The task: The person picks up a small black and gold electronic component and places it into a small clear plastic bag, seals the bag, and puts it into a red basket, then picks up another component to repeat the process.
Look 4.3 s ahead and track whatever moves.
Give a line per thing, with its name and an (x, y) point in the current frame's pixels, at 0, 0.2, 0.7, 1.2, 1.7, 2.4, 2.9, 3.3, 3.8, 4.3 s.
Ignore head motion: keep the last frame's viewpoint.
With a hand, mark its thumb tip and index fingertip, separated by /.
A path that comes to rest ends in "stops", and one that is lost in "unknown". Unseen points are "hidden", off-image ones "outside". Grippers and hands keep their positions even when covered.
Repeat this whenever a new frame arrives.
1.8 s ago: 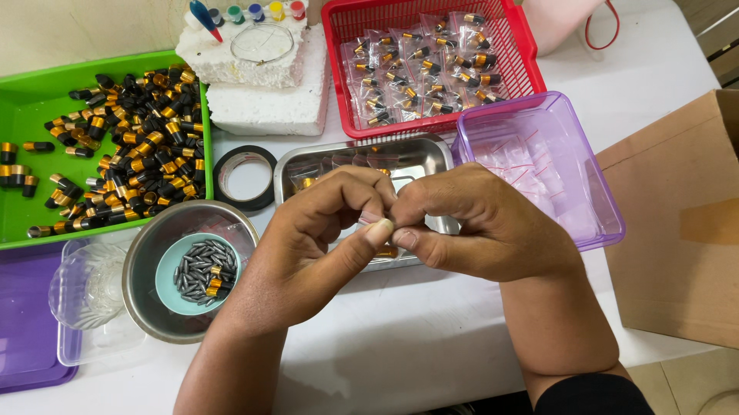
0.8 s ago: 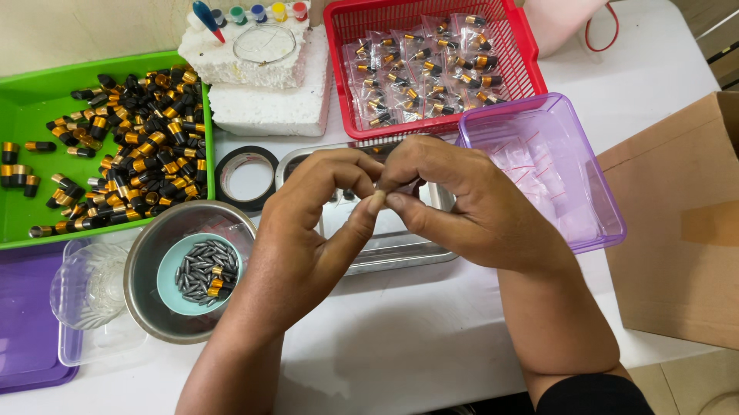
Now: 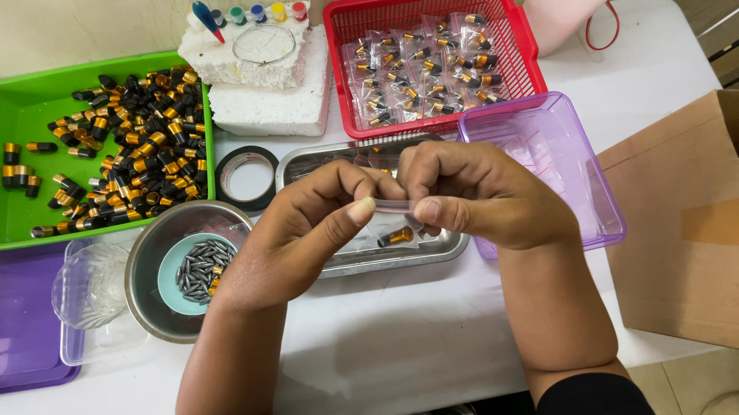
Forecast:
clear zip bag with a black and gold component inside: (391, 226) (387, 215) (366, 150) (381, 155) (374, 157) (420, 144) (625, 14) outside (483, 4) (473, 31)
left hand: (365, 203)/(369, 211) (360, 191)/(365, 202) (382, 172)/(371, 172) (383, 179)/(354, 142) (373, 178)/(356, 161) (383, 194)/(337, 128) (328, 167)/(292, 122) (320, 180)/(289, 131) (320, 183)/(297, 135) (323, 179)/(307, 132)
right hand: (419, 209)/(428, 213) (418, 189)/(421, 205) (398, 162)/(365, 148) (411, 153)/(389, 149) (396, 161)/(384, 156) (427, 147)/(426, 148) outside outside (493, 8)/(501, 12) (492, 43)/(485, 50)

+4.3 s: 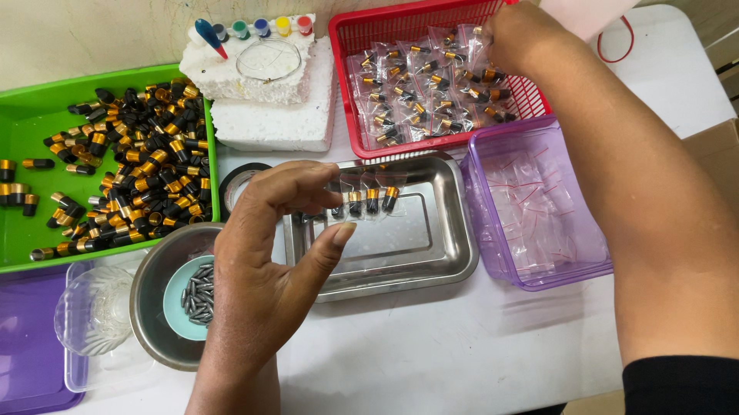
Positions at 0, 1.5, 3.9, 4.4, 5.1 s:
black and gold component: hidden hidden (219, 297) (254, 262) (325, 242)
left hand: (345, 223)/(327, 173) (260, 242)/(248, 213) (216, 306)/(215, 295) (265, 271)/(261, 253) (324, 254)/(325, 246)
right hand: (501, 52)/(494, 59) (425, 50)/(436, 30) unknown

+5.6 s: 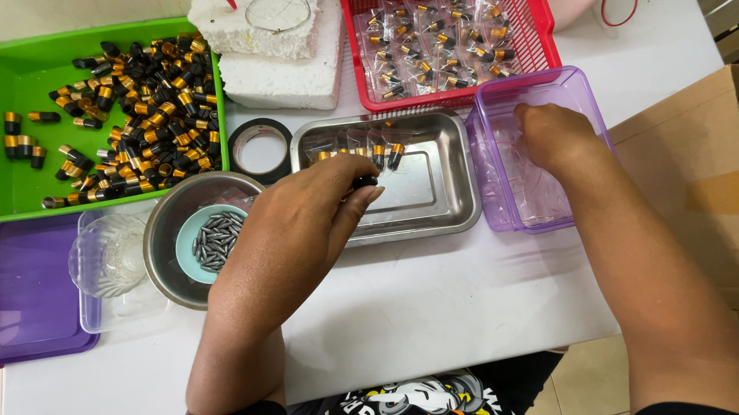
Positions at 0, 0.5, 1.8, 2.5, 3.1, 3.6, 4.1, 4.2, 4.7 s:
black and gold component: (364, 182) (359, 182) hidden (363, 153) (418, 113) (451, 106) (469, 109) (471, 113) (458, 145)
small clear zip bag: hidden hidden (410, 128) (347, 102) (326, 92) (333, 99) (365, 107) (371, 115) (412, 137)
left hand: (374, 192)/(370, 180) (369, 194)/(363, 182) (399, 149)/(392, 155) (344, 119)/(375, 98) (342, 108)/(347, 111) (350, 111)/(347, 102) (357, 112)/(377, 111) (363, 113)/(386, 120) (384, 127)/(417, 136)
right hand: (530, 141)/(528, 133) (557, 126)/(540, 120) (441, 127)/(436, 115) (361, 159)/(370, 150) (417, 128)/(422, 116) (450, 109)/(448, 95) (455, 111)/(440, 108) (459, 118)/(439, 116) (400, 161)/(408, 106)

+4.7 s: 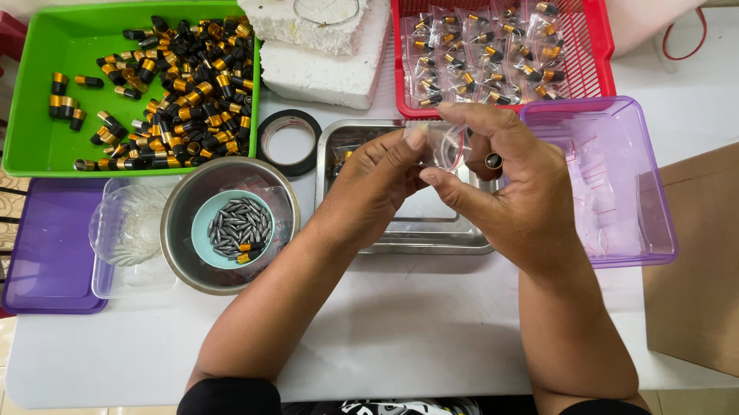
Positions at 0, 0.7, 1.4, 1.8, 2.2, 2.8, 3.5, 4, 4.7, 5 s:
black and gold component: (493, 161) (475, 169) (515, 123) (510, 114) (467, 135) (433, 152) (411, 174) (414, 159) (413, 166) (407, 158)
small clear zip bag: (445, 146) (424, 169) (399, 144) (408, 144) (415, 151) (419, 159) (421, 161) (419, 155) stops
left hand: (416, 132)/(450, 147) (436, 193)/(443, 113) (428, 156)/(418, 133) (434, 162)/(417, 125) (438, 166)/(423, 131) (446, 172)/(427, 140) (447, 188)/(433, 143) (427, 179)/(423, 139) (434, 180)/(425, 152) (429, 171)/(425, 142)
right hand: (427, 170)/(445, 113) (417, 178)/(415, 145) (524, 135)/(515, 93) (501, 121)/(505, 104) (478, 134)/(488, 115) (453, 151)/(451, 142) (438, 172)/(433, 164) (455, 164)/(445, 147) (456, 172)/(438, 164) (454, 174)/(437, 163)

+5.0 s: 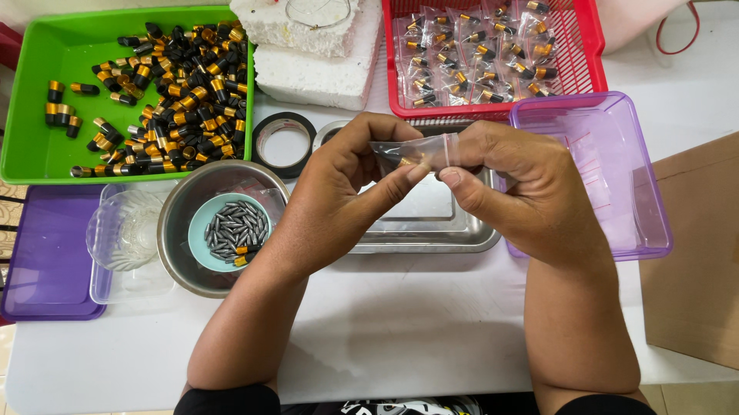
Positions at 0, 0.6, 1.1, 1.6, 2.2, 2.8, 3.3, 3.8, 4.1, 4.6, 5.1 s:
black and gold component: (398, 158) (385, 165) (386, 167) (394, 181) (387, 177) hidden hidden (388, 205) (395, 208) (406, 215) (418, 221)
small clear zip bag: (415, 154) (416, 157) (415, 160) (409, 172) (405, 165) (406, 169) (409, 175) (404, 189) (410, 182) (414, 204) (411, 202)
left hand: (421, 171)/(416, 142) (417, 162)/(410, 153) (419, 166)/(413, 158) (440, 182)/(430, 160) (430, 169)/(429, 158) (428, 171)/(427, 167) (428, 181)/(426, 176) (430, 192)/(424, 189) (433, 187)/(426, 181) (435, 204)/(433, 211) (429, 193)/(422, 202)
right hand: (445, 173)/(429, 162) (444, 171)/(449, 139) (441, 167)/(443, 161) (445, 176)/(446, 174) (440, 173)/(441, 175) (434, 179)/(433, 184) (439, 187)/(449, 200) (440, 204)/(443, 211) (433, 196)/(428, 198) (443, 214)/(445, 234) (435, 211)/(441, 225)

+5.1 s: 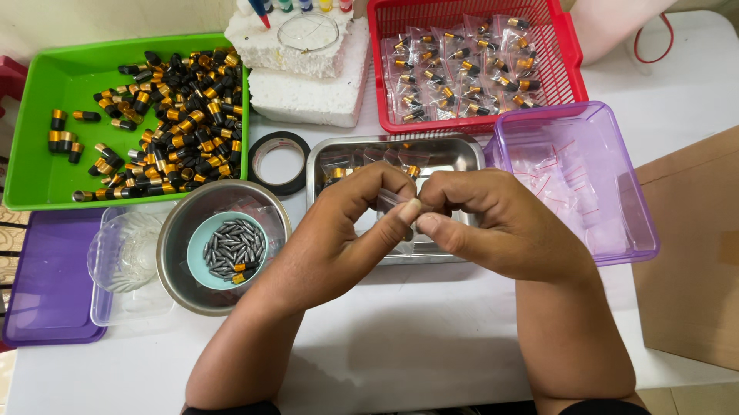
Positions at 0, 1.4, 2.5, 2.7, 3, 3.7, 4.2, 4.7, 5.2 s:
black and gold component: (406, 234) (409, 278) (424, 271) (427, 283) (412, 263) (407, 221) (401, 236) hidden hidden
small clear zip bag: (400, 216) (410, 265) (423, 259) (426, 269) (414, 246) (404, 209) (402, 221) (396, 193) outside
left hand: (415, 207)/(409, 215) (417, 240)/(406, 248) (416, 239)/(410, 239) (411, 245)/(408, 252) (397, 229)/(402, 225) (413, 204)/(409, 197) (410, 211)/(409, 207) (392, 201)/(384, 188) (297, 201)/(282, 163)
right hand: (423, 224)/(430, 237) (432, 250)/(440, 266) (432, 243)/(443, 255) (449, 254)/(445, 265) (445, 225)/(447, 244) (433, 207)/(421, 212) (424, 218)/(419, 233) (405, 200)/(400, 197) outside/(585, 6)

